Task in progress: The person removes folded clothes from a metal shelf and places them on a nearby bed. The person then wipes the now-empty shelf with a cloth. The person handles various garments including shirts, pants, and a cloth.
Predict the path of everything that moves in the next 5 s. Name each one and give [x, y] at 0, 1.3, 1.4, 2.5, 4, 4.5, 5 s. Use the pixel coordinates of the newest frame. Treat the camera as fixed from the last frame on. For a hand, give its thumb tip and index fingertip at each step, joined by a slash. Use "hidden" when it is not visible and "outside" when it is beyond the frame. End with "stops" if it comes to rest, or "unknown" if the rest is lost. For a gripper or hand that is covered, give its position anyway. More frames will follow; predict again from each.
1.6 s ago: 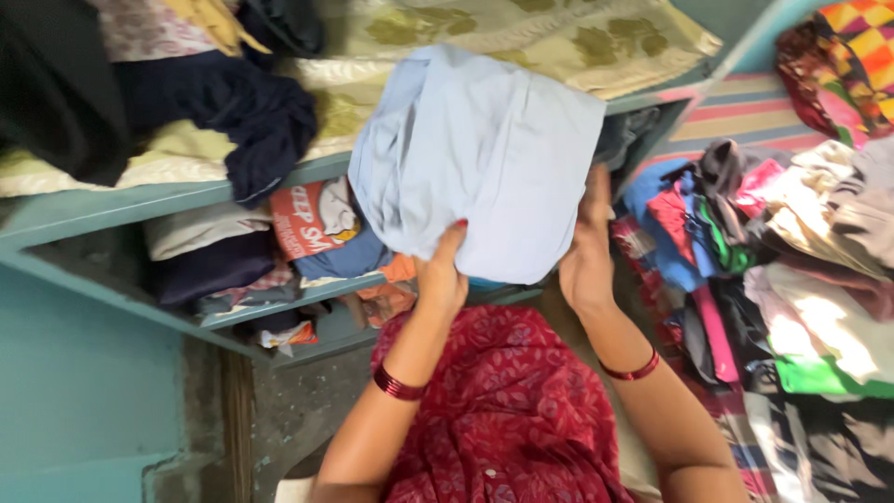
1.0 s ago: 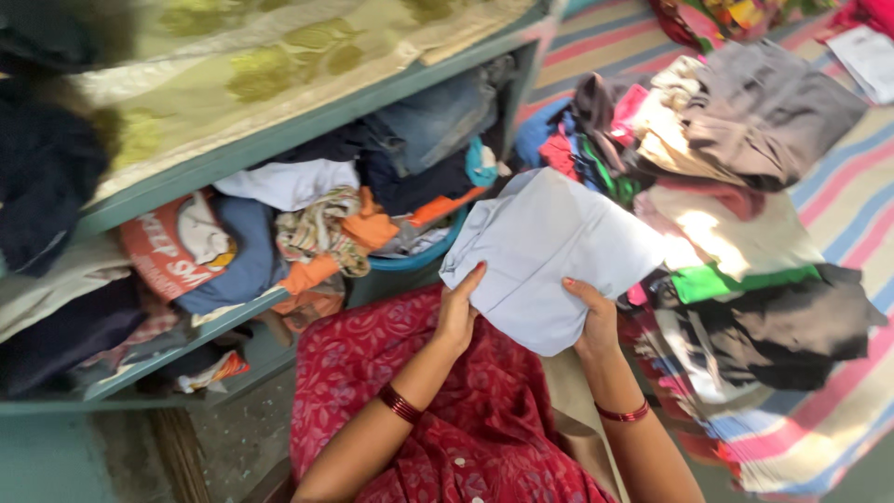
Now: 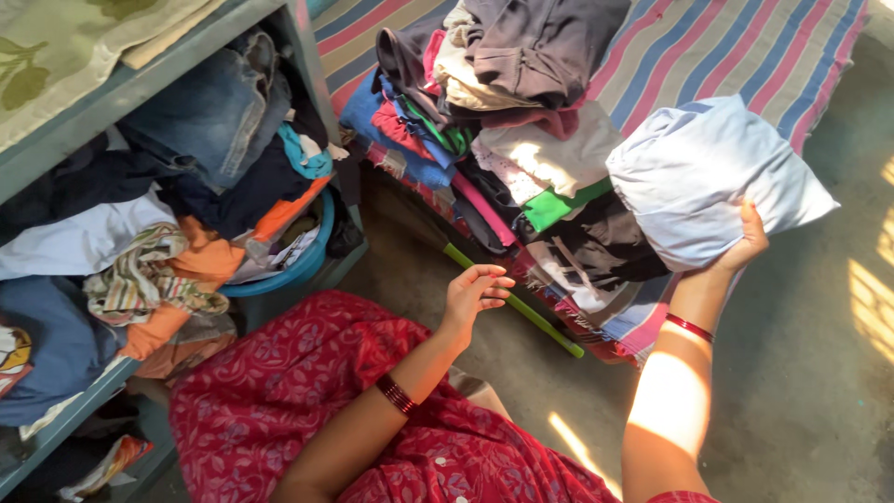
light blue folded shirt: [712, 182] [694, 296] [694, 296] [694, 296] hidden hidden hidden
left hand: [491, 276]/[500, 272] [505, 282]/[513, 277] [504, 281]/[512, 276] [318, 292]/[324, 275] outside outside outside
right hand: [752, 206]/[740, 182] [660, 263]/[688, 249] [637, 264]/[658, 249] [332, 318]/[309, 302] unknown

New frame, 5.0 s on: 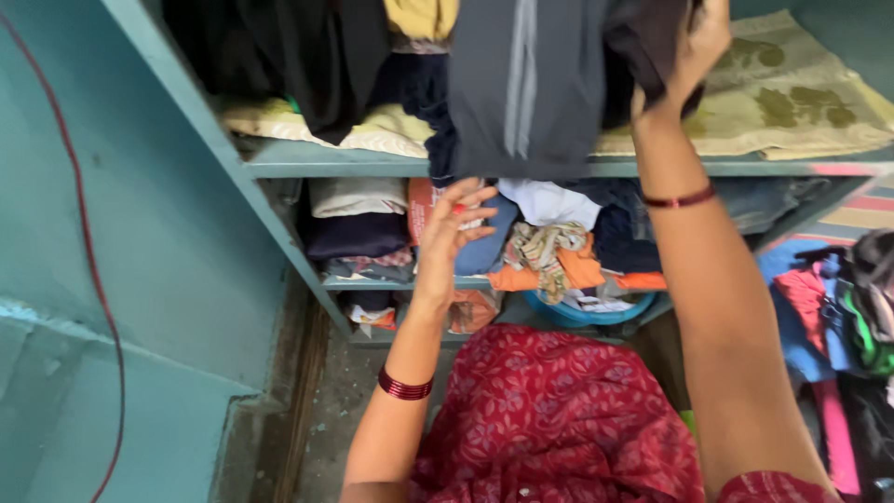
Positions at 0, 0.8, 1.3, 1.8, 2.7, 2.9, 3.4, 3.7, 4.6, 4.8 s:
grey pants with white stitching: hidden [599, 324] [581, 332] [577, 334] [586, 301] [613, 320] [621, 319] [657, 305] [749, 254] [765, 254]
left hand: [455, 212]/[471, 187] [550, 274]/[581, 264] [550, 309]/[569, 314] [561, 328]/[580, 327] [566, 292]/[585, 292] [582, 289]/[599, 290] [633, 247]/[619, 230] [674, 227]/[687, 195] [637, 270]/[610, 243] [647, 302]/[620, 190]

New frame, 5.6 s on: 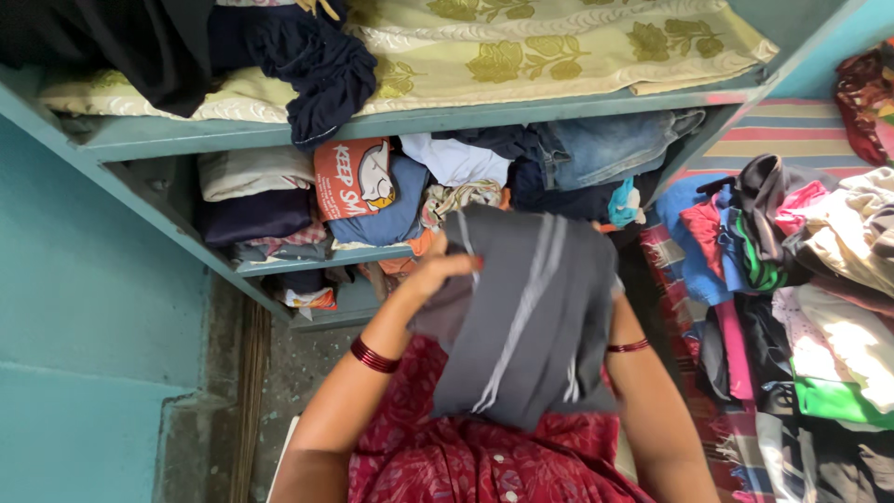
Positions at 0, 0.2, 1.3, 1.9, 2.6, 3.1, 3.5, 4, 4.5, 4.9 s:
grey pants with white stitching: [524, 314] [478, 272] [330, 182] stops
black pants with white piping: [126, 49] [126, 49] [126, 49] [126, 49] hidden hidden [323, 143] [419, 177] [527, 300] [493, 287]
left hand: [472, 262]/[475, 224] [423, 216]/[426, 208] [374, 181]/[359, 149] [417, 206]/[408, 195] unknown
right hand: [575, 244]/[540, 231] [558, 246]/[513, 231] [389, 150]/[401, 138] [405, 140]/[399, 106] [412, 132]/[399, 102] [401, 142]/[394, 96] [429, 154]/[407, 138] [465, 186]/[441, 174] [516, 218]/[490, 198] [548, 226]/[529, 206]

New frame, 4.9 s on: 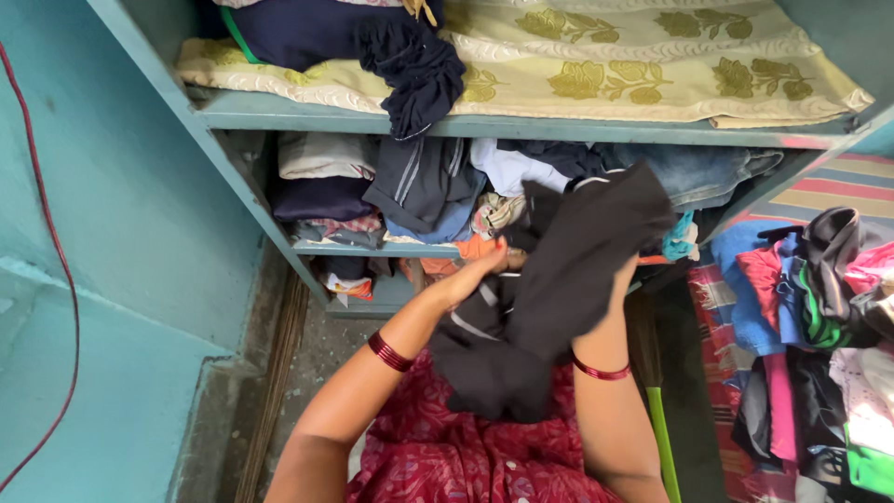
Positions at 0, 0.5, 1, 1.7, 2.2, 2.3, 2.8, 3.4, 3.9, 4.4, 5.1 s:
black pants with white piping: [545, 293] [488, 316] [447, 284] [376, 202] [344, 179] [347, 181] [322, 153] stops
small crumpled navy garment: [416, 73] [416, 73] [416, 73] [416, 73] [416, 73] [416, 73] [416, 73] [415, 74] [457, 183] [501, 172] [478, 182]
left hand: [509, 254]/[532, 263] [488, 273]/[497, 254] [425, 199]/[438, 203] [384, 215]/[362, 194] [344, 139]/[306, 143] [349, 143]/[301, 154] [360, 182]/[311, 152] [422, 181]/[376, 133] [457, 210]/[455, 187] [465, 217]/[470, 211] [469, 248]/[475, 239]
right hand: [607, 242]/[591, 219] [539, 229]/[540, 205] [470, 281]/[471, 241] [418, 198]/[408, 195] [435, 221]/[425, 216] [438, 227]/[428, 221] [466, 150]/[462, 137] [432, 99]/[427, 60] [468, 219]/[466, 161] [511, 210]/[508, 173] [488, 212]/[491, 188]

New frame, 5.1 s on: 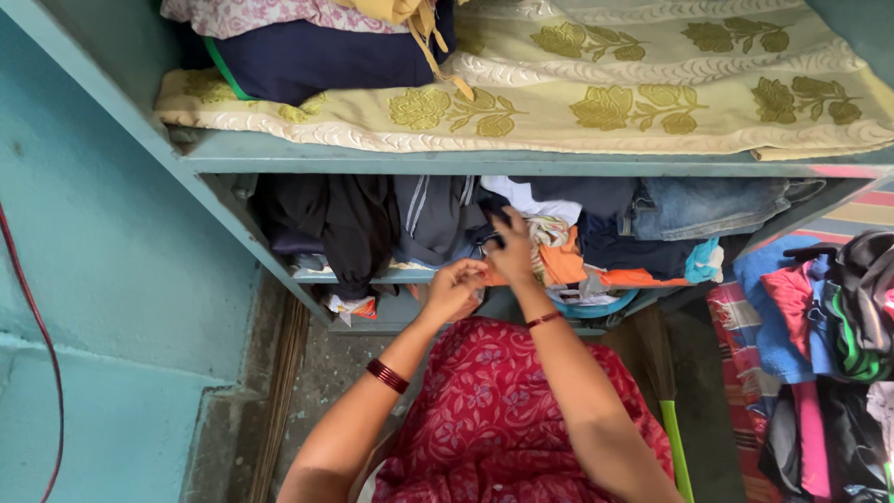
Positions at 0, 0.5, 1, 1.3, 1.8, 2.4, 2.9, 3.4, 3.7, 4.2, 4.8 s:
dark slate blue garment: [576, 194] [595, 226] [578, 218] [580, 199] [537, 185] hidden hidden hidden hidden [557, 180] [557, 180]
stack of yellow, floral and navy clothes: [319, 35] [319, 35] [319, 35] [319, 35] [319, 35] [319, 35] outside [348, 0] outside outside outside
left hand: [479, 279]/[485, 269] [481, 282]/[485, 271] [483, 283]/[488, 270] [480, 284]/[488, 272] [478, 254]/[487, 244] [317, 94]/[344, 85] [306, 89]/[334, 58] [325, 79]/[343, 58] [331, 67]/[342, 48] [304, 48]/[331, 15] [316, 32]/outside
right hand: [498, 240]/[501, 215] [578, 241]/[578, 232] [579, 241]/[612, 231] [539, 159]/[550, 143] [549, 154]/[554, 141] [420, 103]/[406, 22] [392, 47]/outside [391, 18]/outside [388, 12]/outside [391, 14]/outside [424, 9]/outside

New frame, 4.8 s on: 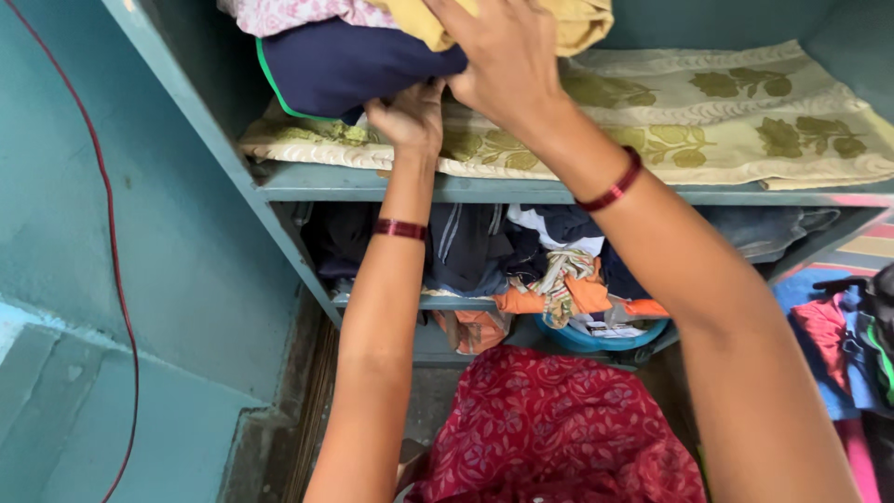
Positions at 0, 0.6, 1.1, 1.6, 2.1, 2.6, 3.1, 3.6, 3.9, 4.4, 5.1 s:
stack of yellow, floral and navy clothes: [412, 35] [665, 129] [861, 282] outside outside [850, 489] outside outside outside outside outside
left hand: [367, 82]/[392, 48] [501, 140]/[550, 129] [659, 256]/[719, 275] [727, 349]/[782, 382] [779, 425]/[833, 465] [733, 423]/[780, 458] outside outside outside outside outside
right hand: [460, 62]/outside [637, 234]/[693, 117] [661, 384]/[706, 325] [700, 486]/[775, 454] outside/[774, 502] outside/[742, 498] outside outside outside outside outside

